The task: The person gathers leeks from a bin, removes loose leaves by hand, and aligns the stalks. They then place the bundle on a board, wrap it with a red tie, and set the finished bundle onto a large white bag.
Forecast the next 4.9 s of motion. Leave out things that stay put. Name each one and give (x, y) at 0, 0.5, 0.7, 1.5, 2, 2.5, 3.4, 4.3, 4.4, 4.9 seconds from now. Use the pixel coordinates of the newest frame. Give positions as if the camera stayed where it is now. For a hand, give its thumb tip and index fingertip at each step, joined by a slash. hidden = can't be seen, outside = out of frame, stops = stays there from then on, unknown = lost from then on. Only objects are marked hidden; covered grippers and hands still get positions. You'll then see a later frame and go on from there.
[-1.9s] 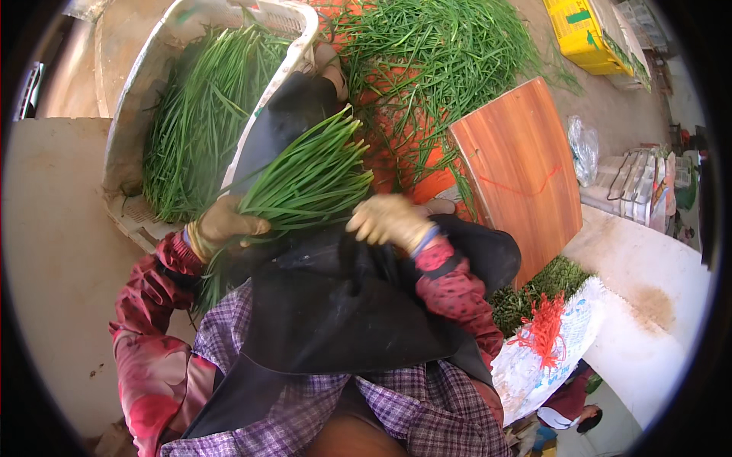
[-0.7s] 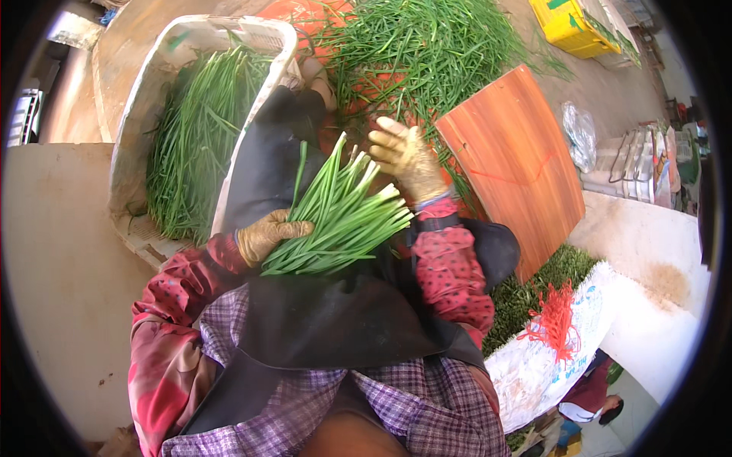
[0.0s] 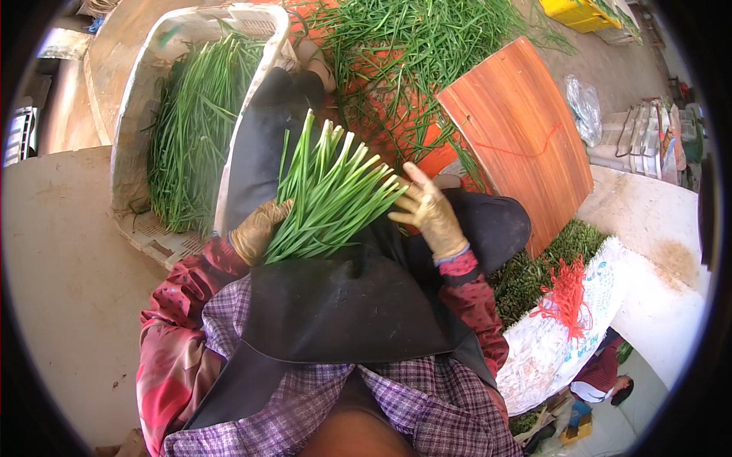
bunch of green leeks: (324, 203) (323, 205) (321, 207) (330, 215) (320, 202) (335, 206) (338, 202) (312, 201) (305, 202) (312, 197)
left hand: (292, 198)/(313, 199) (304, 210)/(320, 214) (299, 194)/(321, 202) (324, 192)/(333, 201) (302, 188)/(317, 188) (316, 195)/(335, 199) (322, 195)/(334, 197) (291, 182)/(311, 178) (280, 185)/(301, 180) (303, 197)/(317, 189)
right hand: (431, 190)/(408, 165) (344, 135)/(343, 102) (347, 136)/(337, 125) (328, 156)/(326, 154) (424, 155)/(413, 144) (329, 126)/(324, 142) (387, 95)/(382, 101) (456, 123)/(457, 110) (431, 153)/(443, 124) (312, 143)/(328, 96)

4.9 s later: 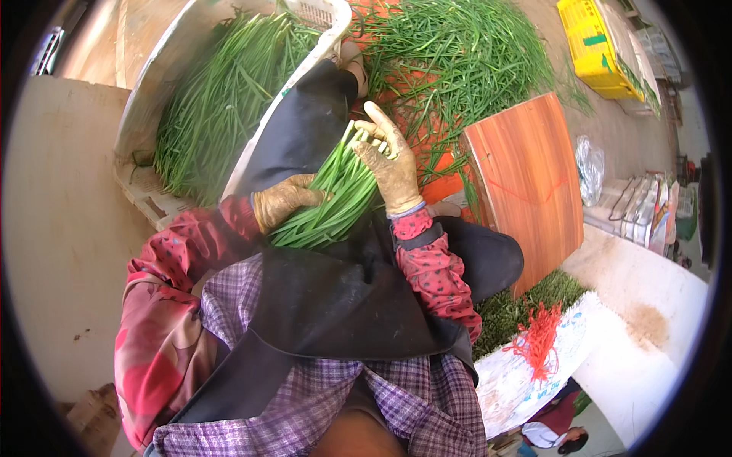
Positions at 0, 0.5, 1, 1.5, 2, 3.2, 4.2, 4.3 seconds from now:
bunch of green leeks: (337, 194) (342, 201) (473, 112) (515, 118) (398, 101) (492, 227) (467, 249) (465, 248)
left hand: (328, 192)/(342, 188) (339, 199)/(355, 194) (303, 27)/outside (384, 133)/(383, 115) (420, 106)/(469, 151) (434, 143)/(476, 136) (468, 197)/(495, 194) (469, 196)/(491, 190)
right hand: (354, 143)/(377, 102) (363, 139)/(356, 128) (565, 63)/(564, 62) (616, 90)/(614, 84) (413, 158)/(420, 131) (597, 287)/(604, 266) (447, 250)/(510, 194) (443, 257)/(505, 199)

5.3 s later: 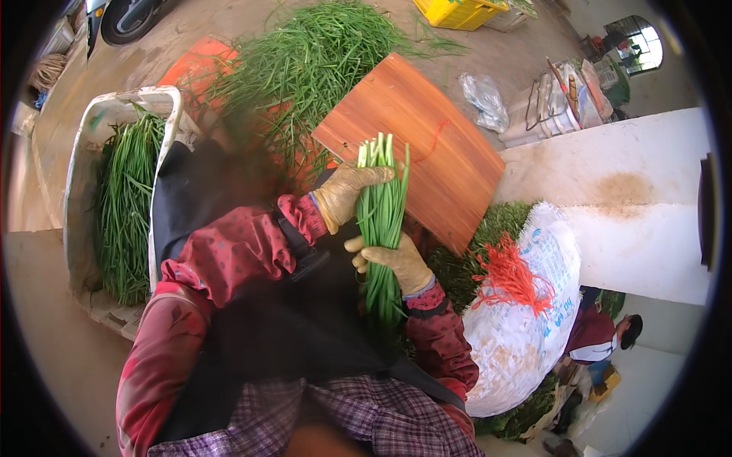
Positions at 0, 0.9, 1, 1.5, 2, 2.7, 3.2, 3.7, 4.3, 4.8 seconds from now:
bunch of green leeks: (381, 217) (384, 217) (382, 212) (366, 212) (378, 211) (427, 161) (431, 146) (432, 135) (439, 154) (439, 154)
left hand: (388, 168)/(395, 166) (346, 156)/(351, 151) (353, 182)/(366, 171) (330, 156)/(329, 147) (289, 110)/(297, 112) (243, 183)/(251, 188) (274, 195)/(280, 199) (131, 163)/(114, 161) (161, 164)/(130, 154) (139, 171)/(118, 163)
right hand: (370, 244)/(359, 224) (370, 243)/(362, 228) (369, 239)/(362, 224) (357, 243)/(353, 230) (383, 240)/(381, 232) (433, 174)/(447, 154) (428, 149)/(441, 134) (419, 146)/(433, 123) (313, 138)/(314, 116) (125, 149)/(139, 122)

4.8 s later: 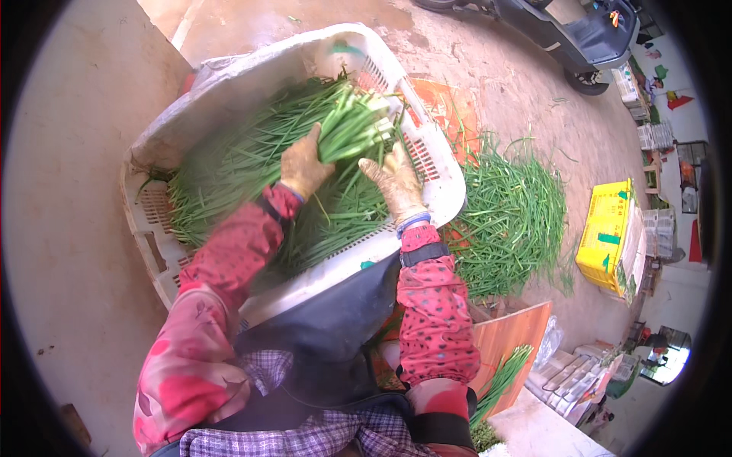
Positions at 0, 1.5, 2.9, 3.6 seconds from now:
thick bunch of green leeks: (326, 142) (314, 267) (344, 293) (530, 292)
left hand: (326, 162)/(314, 123) (326, 227)/(349, 213) (332, 296)/(356, 313) (444, 370)/(466, 343)
right hand: (359, 161)/(387, 135) (318, 253)/(327, 234) (382, 395)/(381, 369) (478, 353)/(500, 325)

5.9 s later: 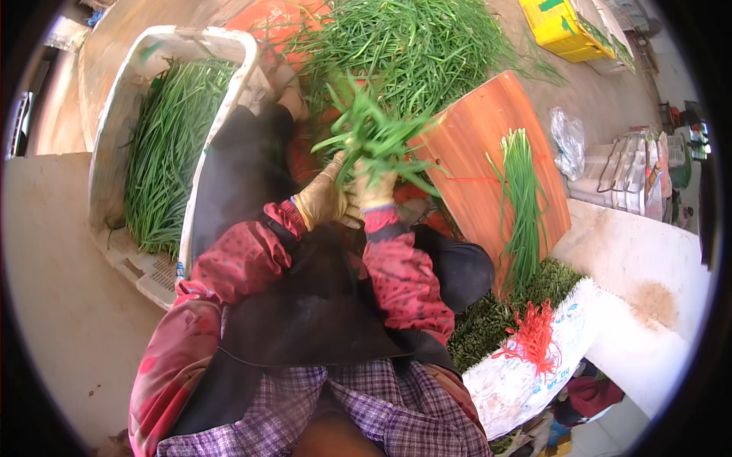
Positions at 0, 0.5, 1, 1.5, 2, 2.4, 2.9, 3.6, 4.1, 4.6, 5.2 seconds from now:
thick bunch of green leeks: (368, 137) (272, 171) (241, 224) (242, 233) (243, 237) (250, 240) (234, 221) (236, 207) (224, 211) stops
left hand: (331, 157)/(361, 182) (262, 238)/(279, 207) (206, 302)/(211, 287) (212, 300)/(216, 282) (206, 304)/(211, 289) (214, 301)/(215, 294) (194, 298)/(196, 279) (199, 271)/(201, 265) (181, 271)/(183, 275) (186, 271)/(187, 274) (190, 274)/(191, 275)
right hand: (344, 151)/(345, 140) (326, 203)/(310, 191) (357, 115)/(343, 112) (330, 146)/(327, 154) (272, 180)/(271, 183) (331, 139)/(329, 146) (307, 177)/(291, 178) (368, 158)/(360, 161) (351, 158)/(346, 166) (339, 212)/(337, 222) (330, 206)/(329, 216)

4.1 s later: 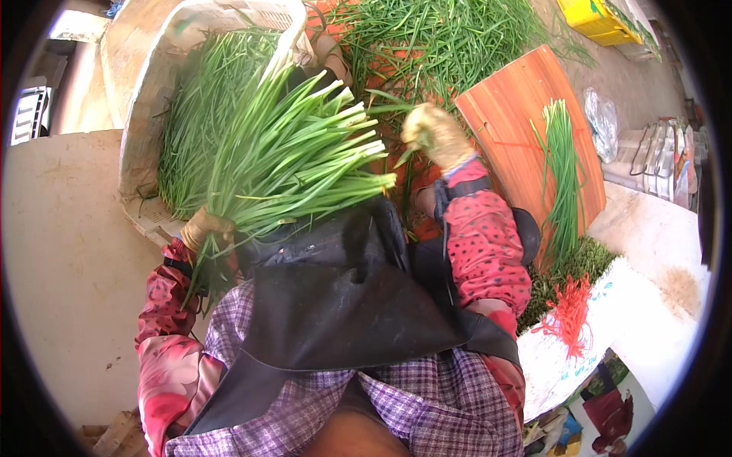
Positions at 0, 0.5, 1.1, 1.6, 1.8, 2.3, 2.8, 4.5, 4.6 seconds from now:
thick bunch of green leeks: (280, 162) (278, 162) (280, 163) (283, 164) (282, 163) (282, 174) (284, 175) (287, 185) (290, 183)
left hand: (227, 222)/(228, 227) (231, 223)/(231, 226) (235, 227)/(235, 228) (238, 233)/(244, 224) (240, 232)/(243, 223) (239, 237)/(240, 229) (237, 240)/(239, 230) (238, 246)/(244, 227) (241, 248)/(244, 236)
right hand: (422, 116)/(415, 124) (401, 173)/(397, 183) (392, 166)/(388, 177) (439, 144)/(442, 146) (362, 138)/(367, 123) (364, 188)/(366, 177) (400, 129)/(403, 132) (438, 127)/(445, 124) (430, 137)/(440, 126)

